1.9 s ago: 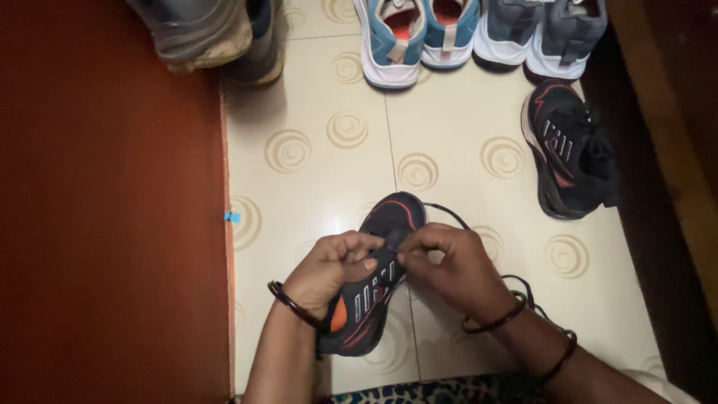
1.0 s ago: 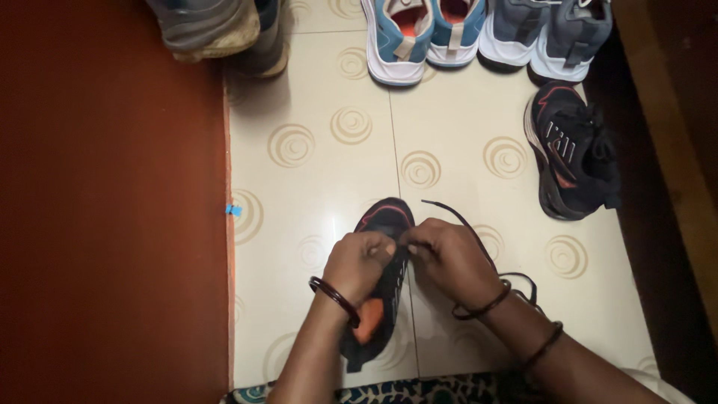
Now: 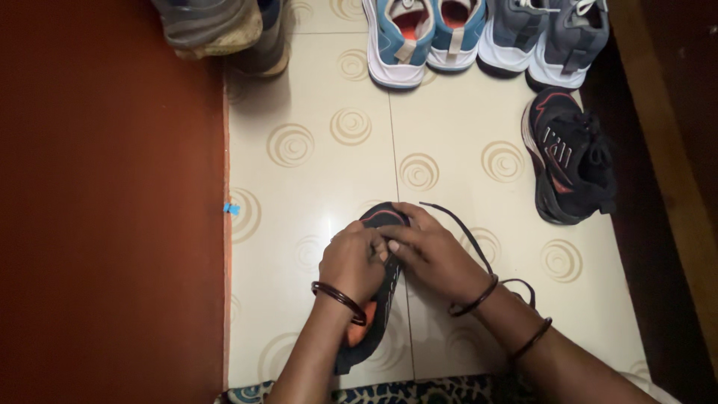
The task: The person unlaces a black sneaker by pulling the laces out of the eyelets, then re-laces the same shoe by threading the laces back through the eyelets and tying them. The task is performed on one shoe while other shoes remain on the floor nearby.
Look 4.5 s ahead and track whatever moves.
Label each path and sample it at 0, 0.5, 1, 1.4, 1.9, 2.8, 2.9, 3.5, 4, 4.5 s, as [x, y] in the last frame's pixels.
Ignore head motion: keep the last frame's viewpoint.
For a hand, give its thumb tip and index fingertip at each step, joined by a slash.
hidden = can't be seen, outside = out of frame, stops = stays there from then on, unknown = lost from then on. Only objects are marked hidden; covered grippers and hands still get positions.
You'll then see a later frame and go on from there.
black sneaker with orange insole: [377, 287] [375, 289] [379, 291] [367, 287] [385, 278] [374, 270] [371, 267] [367, 266] [384, 265] [381, 275]
black shoelace: [491, 273] [495, 281] [494, 282] [438, 292] [479, 261] [461, 295] [461, 295] [459, 302] [452, 250] [432, 294]
left hand: [377, 255]/[380, 257] [376, 252]/[379, 247] [388, 281]/[382, 268] [406, 284]/[413, 289] [400, 281]/[403, 288] [385, 279]/[397, 277] [384, 279]/[401, 277] [385, 281]/[404, 281] [390, 258]/[389, 249] [375, 258]/[388, 252]
right hand: [393, 248]/[381, 231] [387, 260]/[386, 250] [394, 256]/[397, 249] [402, 230]/[403, 230] [616, 151]/[613, 148] [419, 237]/[413, 228] [417, 254]/[409, 240] [418, 259]/[408, 242] [456, 200]/[465, 181] [406, 247]/[397, 237]

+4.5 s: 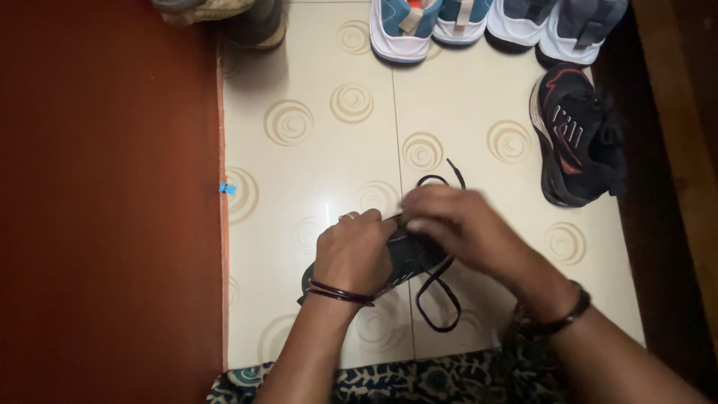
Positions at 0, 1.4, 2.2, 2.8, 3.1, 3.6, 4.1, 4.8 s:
black sneaker with orange insole: [384, 256] [396, 258] [401, 255] [397, 260] [405, 243] [403, 233] [396, 255] [387, 257]
black shoelace: [438, 275] [448, 259] [451, 239] [442, 255] [459, 180] [476, 188] [467, 215] [477, 203]
left hand: [378, 238]/[392, 232] [385, 226]/[388, 210] [381, 228]/[383, 233] [387, 224]/[386, 223] [395, 220]/[392, 229] [404, 217]/[403, 220] [379, 230]/[380, 203] [368, 227]/[374, 214]
right hand: [412, 227]/[403, 217] [422, 236]/[423, 226] [449, 199]/[447, 192] [413, 227]/[417, 221] [413, 220]/[416, 213] [414, 212]/[414, 206] [394, 217]/[397, 213] [399, 214]/[400, 210]

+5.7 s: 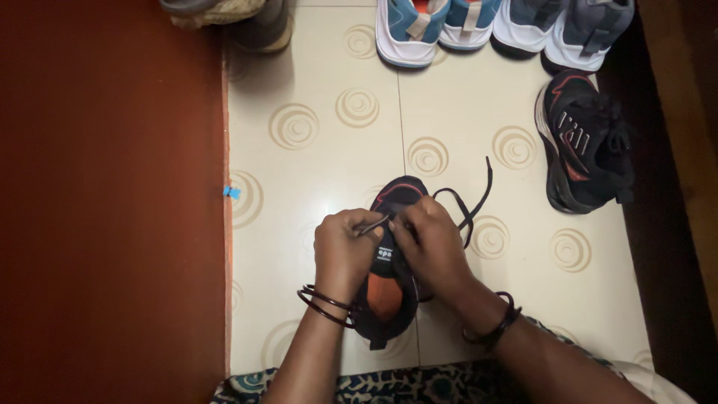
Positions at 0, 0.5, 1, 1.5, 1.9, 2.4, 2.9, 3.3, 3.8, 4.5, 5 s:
black sneaker with orange insole: [388, 263] [388, 261] [391, 266] [390, 266] [387, 267] [385, 265] [385, 264] [391, 261] [359, 256] [375, 260] [409, 255]
black shoelace: [467, 219] [465, 218] [465, 219] [465, 219] [463, 222] [460, 225] [459, 224] [435, 260] [319, 203] [431, 239] [333, 215]
left hand: [380, 228]/[379, 217] [385, 227]/[385, 217] [396, 232]/[387, 216] [380, 218]/[373, 208] [382, 221]/[374, 210] [383, 221]/[380, 207] [382, 222]/[378, 210] [374, 217]/[370, 215] [235, 189]/[224, 188] [375, 228]/[359, 224] [262, 217]/[252, 210]
right hand: [395, 226]/[404, 226] [393, 221]/[398, 219] [401, 229]/[400, 225] [391, 227]/[394, 227] [393, 230]/[395, 226] [393, 225]/[396, 220] [392, 226]/[402, 211] [421, 202]/[413, 182] [424, 216]/[398, 196] [368, 290]/[387, 247] [431, 244]/[445, 235]

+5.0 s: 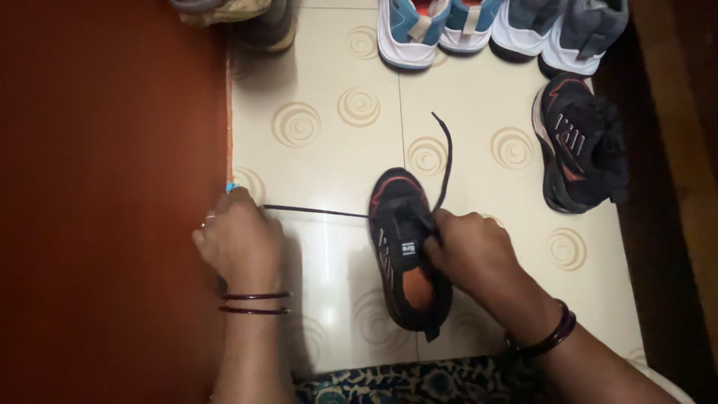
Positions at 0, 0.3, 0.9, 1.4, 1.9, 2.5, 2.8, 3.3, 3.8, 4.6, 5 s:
black sneaker with orange insole: [406, 251] [399, 253] [398, 256] [398, 256] [418, 254] [395, 259] [395, 259] [395, 262] [396, 262] [401, 252] [397, 255]
black shoelace: [331, 212] [287, 216] [418, 215] [423, 214] [363, 211] [338, 234] [450, 185] [449, 190] [445, 188] [431, 171] [419, 167]
left hand: [260, 213]/[251, 206] [377, 217]/[364, 213] [343, 203]/[332, 203] [359, 224]/[348, 238] [92, 164]/[106, 178] [136, 145]/[103, 122] [362, 239]/[346, 214] [361, 234]/[356, 235] [339, 226]/[336, 230] [395, 254]/[383, 243] [403, 241]/[381, 234]
right hand: [428, 241]/[442, 232] [410, 240]/[427, 234] [459, 190]/[461, 215] [439, 217]/[431, 226] [611, 148]/[607, 158] [617, 154]/[618, 129] [414, 261]/[423, 231] [418, 248]/[429, 240] [420, 246]/[432, 239] [473, 207]/[468, 199] [449, 217]/[435, 212]

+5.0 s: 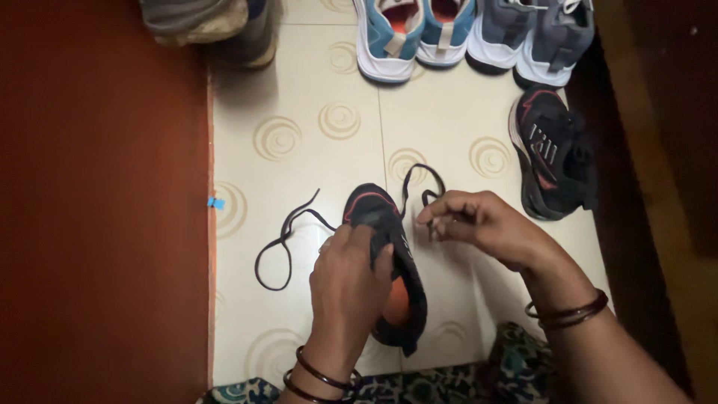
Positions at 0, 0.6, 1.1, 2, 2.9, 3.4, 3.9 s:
black sneaker with orange insole: [387, 265] [389, 258] [400, 270] [406, 271] [404, 268] [398, 272] [361, 269]
black shoelace: [409, 180] [321, 207] [333, 201] [340, 199] [333, 197] [350, 217] [344, 211]
left hand: [394, 251]/[373, 244] [373, 246]/[371, 246] [385, 235]/[376, 237] [384, 235]/[383, 232] [376, 231]/[376, 229] [331, 225]/[329, 224] [331, 220]/[325, 201]
right hand: [438, 228]/[425, 223] [390, 241]/[395, 233] [393, 236]/[397, 231] [392, 239]/[393, 233] [405, 218]/[406, 213] [397, 220]/[395, 193] [399, 214]/[410, 195]

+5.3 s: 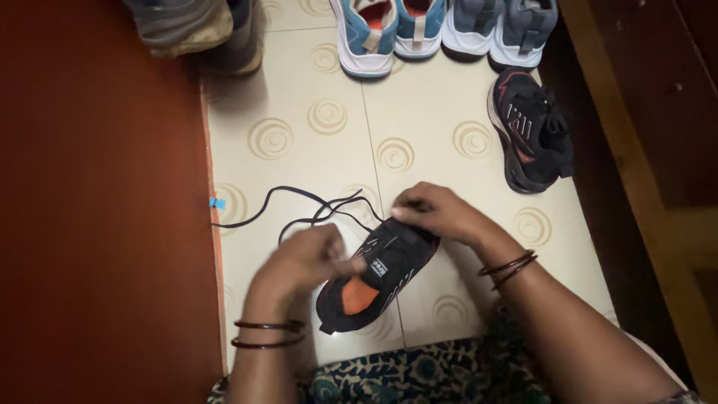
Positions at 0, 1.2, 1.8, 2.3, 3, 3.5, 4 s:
black sneaker with orange insole: [377, 270] [336, 239] [336, 239] [336, 239] [345, 221] [346, 212] [375, 216]
black shoelace: [320, 208] [350, 204] [355, 206] [356, 199] [368, 187] [367, 179] [374, 147]
left hand: [354, 261]/[336, 254] [329, 183]/[348, 192] [290, 174]/[296, 165] [413, 244]/[416, 253] [327, 228]/[341, 218] [358, 222]/[341, 208] [358, 228]/[353, 222]
right hand: [398, 216]/[397, 211] [380, 259]/[385, 255] [404, 216]/[411, 215] [404, 178]/[391, 177] [401, 196]/[406, 191] [377, 216]/[373, 210] [374, 215]/[374, 209]

